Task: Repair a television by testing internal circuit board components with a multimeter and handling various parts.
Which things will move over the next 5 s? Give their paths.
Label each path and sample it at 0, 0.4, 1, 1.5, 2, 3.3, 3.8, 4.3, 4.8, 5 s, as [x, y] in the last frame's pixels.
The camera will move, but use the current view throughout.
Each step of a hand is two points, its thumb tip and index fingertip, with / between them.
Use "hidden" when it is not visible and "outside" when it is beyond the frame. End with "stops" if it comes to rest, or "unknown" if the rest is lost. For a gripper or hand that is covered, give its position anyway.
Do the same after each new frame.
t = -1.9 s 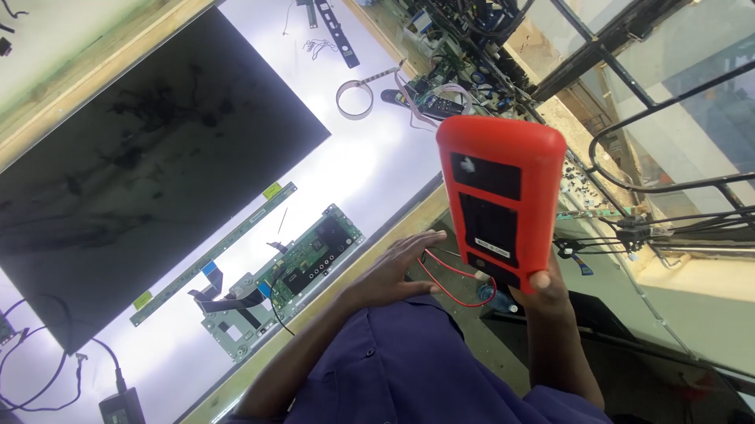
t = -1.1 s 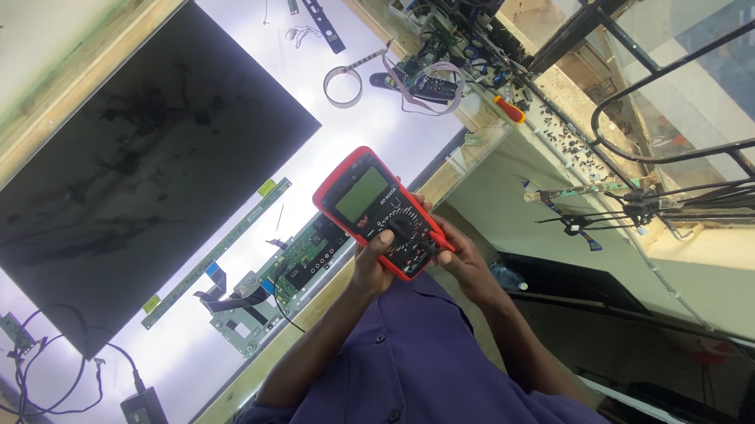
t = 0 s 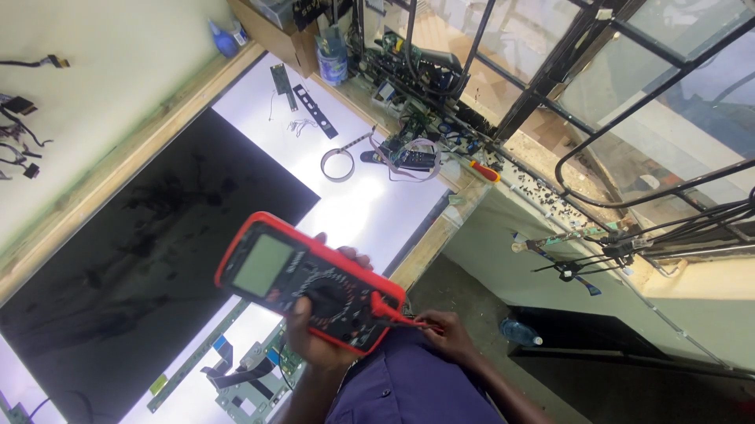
red digital multimeter: [309, 285] [89, 350] [346, 236] [378, 226] [381, 219] [386, 219] [385, 226] stops
red test probe with lead: hidden hidden hidden [657, 283] [526, 246] [490, 229] [373, 321] [346, 389] [339, 323] [344, 314]
black-grey test probe with lead: hidden hidden hidden [643, 258] [519, 238] [494, 224] [376, 311] outside [303, 346] [309, 331]
left hand: [309, 305]/[324, 239] [52, 397]/[87, 275] [340, 233]/[349, 226] [366, 220]/[368, 221] [377, 224]/[370, 232] [393, 229]/[391, 221] [414, 321]/[425, 306] [259, 415]/[270, 422] [291, 339]/[282, 338] [295, 337]/[291, 335]
right hand: [421, 327]/[413, 324] [471, 334]/[465, 331] [568, 300]/[535, 298] [745, 324]/[712, 343] [613, 271]/[556, 272] [556, 233]/[515, 249] [427, 309]/[412, 349] [303, 393]/[302, 396] [310, 348]/[291, 330] [311, 345]/[294, 326]

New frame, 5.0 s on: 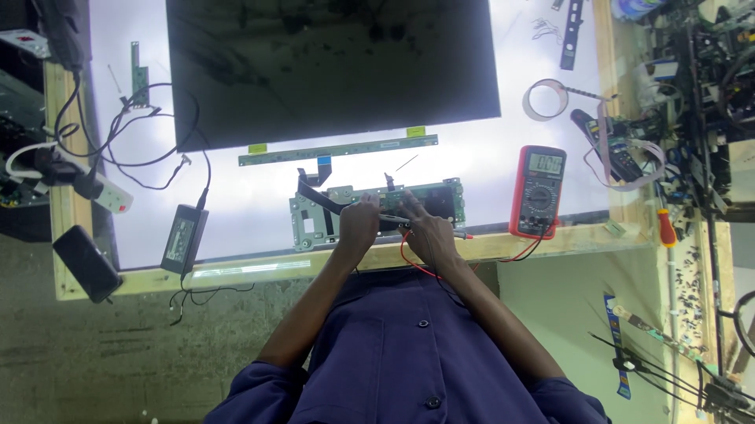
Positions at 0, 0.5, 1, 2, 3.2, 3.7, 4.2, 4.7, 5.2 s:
red test probe with lead: [446, 233] [450, 231] [450, 228] [440, 237] [451, 260] [439, 267] [436, 269] [493, 288] [474, 289]
black-grey test probe with lead: [390, 218] [387, 215] [392, 213] [362, 251] [360, 274] [358, 280] [354, 282] [322, 271] [316, 281]
thin black power cable with plug: hidden hidden hidden [404, 221] [404, 223] [410, 231] [407, 230] [375, 236] [372, 246]
left hand: [376, 212]/[374, 208] [369, 217]/[370, 203] [373, 209]/[376, 196] [390, 227]/[403, 224] [400, 236]/[380, 220] [404, 238]/[407, 227] [393, 235]/[395, 233] [360, 235]/[361, 242] [361, 243]/[362, 249]
right hand: [400, 232]/[397, 206] [404, 229]/[403, 212] [406, 228]/[401, 205] [418, 220]/[413, 209] [426, 240]/[418, 234] [414, 238]/[411, 234] [412, 239]/[409, 234] [550, 291]/[487, 252] [477, 345]/[490, 316]

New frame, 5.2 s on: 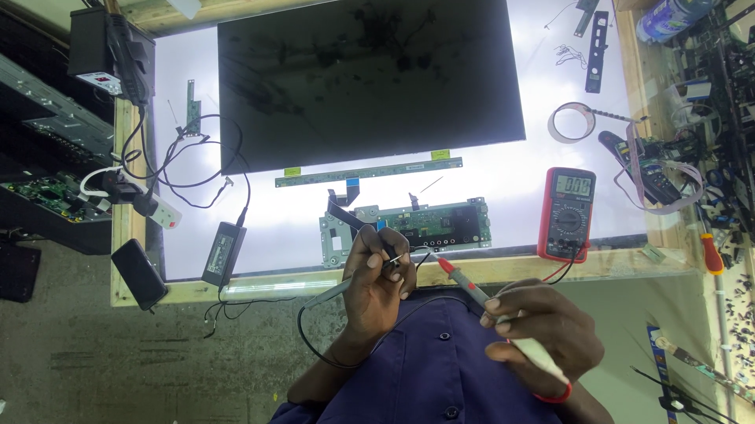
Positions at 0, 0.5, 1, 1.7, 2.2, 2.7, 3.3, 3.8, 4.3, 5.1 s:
red test probe with lead: [486, 302] [454, 307] [460, 302] [461, 300] [470, 306] [478, 300] [689, 292] [602, 264] [453, 273] [459, 277]
black-grey test probe with lead: [339, 289] [341, 292] [349, 289] [350, 288] [351, 287] [364, 282] [334, 275] [343, 287] [386, 291] [439, 260]
thin black power cable with plug: [392, 259] [397, 260] [399, 258] [400, 256] [401, 256] [424, 257] [385, 246] [392, 253] [429, 247] [414, 239]
left hand: [381, 254]/[381, 261] [385, 258]/[386, 263] [389, 257]/[387, 264] [393, 256]/[390, 262] [393, 255]/[389, 262] [411, 252]/[412, 259] [376, 247]/[376, 253] [384, 254]/[382, 256] [429, 264]/[429, 273] [423, 257]/[423, 247]
right hand: [488, 356]/[502, 329] [466, 342]/[464, 332] [472, 340]/[468, 330] [473, 333]/[470, 328] [484, 343]/[480, 333] [464, 266]/[452, 234] [703, 280]/[669, 269] [577, 249]/[565, 255] [426, 268]/[417, 273] [442, 283]/[431, 250]

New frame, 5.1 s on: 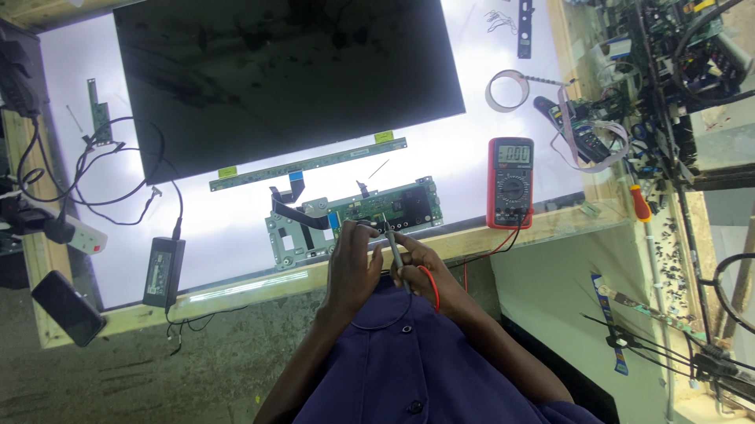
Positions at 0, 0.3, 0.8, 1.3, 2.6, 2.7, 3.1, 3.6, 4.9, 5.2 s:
red test probe with lead: [415, 261] [577, 241] [649, 163] [497, 188] [495, 189] [495, 189] [496, 188] [539, 148] [546, 150] [558, 160]
black-grey test probe with lead: [393, 247] [562, 220] [649, 93] [436, 189] [431, 192] [431, 192] [431, 191] [500, 122] [507, 118] [507, 118]
thin black power cable with plug: [366, 228] [320, 238] [317, 240] [309, 259] [314, 256] [314, 256] [316, 255] [325, 255] [330, 244] [332, 244]
left hand: [378, 246]/[375, 236] [329, 243]/[327, 240] [328, 243]/[328, 243] [320, 258]/[321, 259] [324, 256]/[326, 256] [325, 256]/[327, 256] [326, 257]/[328, 257] [333, 254]/[334, 254] [337, 247]/[341, 246] [340, 245]/[342, 246]
right hand: [399, 271]/[384, 238] [562, 220]/[549, 218] [640, 110]/[632, 128] [446, 205]/[440, 201] [447, 208]/[437, 195] [449, 208]/[439, 197] [450, 207]/[442, 195] [518, 137]/[513, 135] [529, 151]/[531, 132] [545, 151]/[549, 136]

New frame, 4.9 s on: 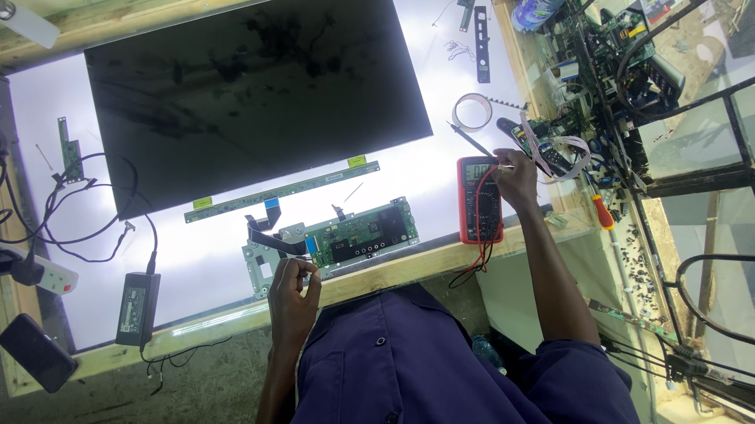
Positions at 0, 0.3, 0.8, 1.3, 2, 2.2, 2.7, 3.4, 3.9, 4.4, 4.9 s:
red test probe with lead: [510, 167] [522, 177] [518, 181] [514, 186] stops
thin black power cable with plug: [306, 271] [307, 271] [306, 272] [308, 257] [320, 241] [324, 239] stops
left hand: [313, 274]/[316, 272] [315, 271]/[317, 272] [312, 271]/[315, 271] [309, 256]/[309, 248] [322, 237]/[323, 234] [326, 238]/[325, 234] [328, 238]/[328, 233] stops
right hand: [495, 169]/[495, 152] [509, 168]/[511, 155] [508, 179]/[508, 157] [425, 225]/[419, 211] [384, 246]/[387, 219] stops

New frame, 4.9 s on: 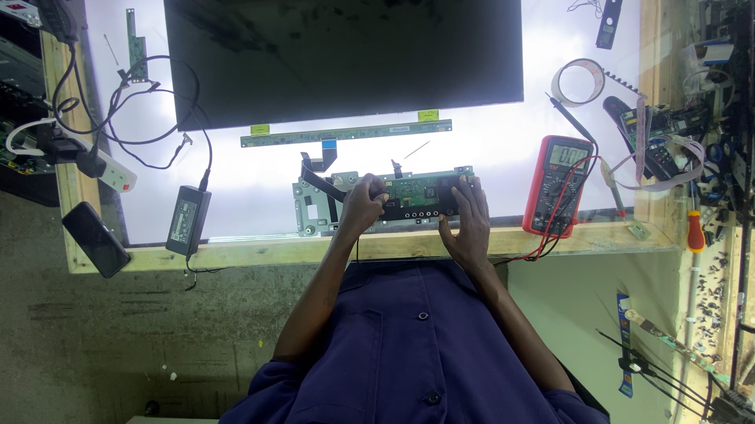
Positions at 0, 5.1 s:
thin black power cable with plug: [381, 190] [374, 203]

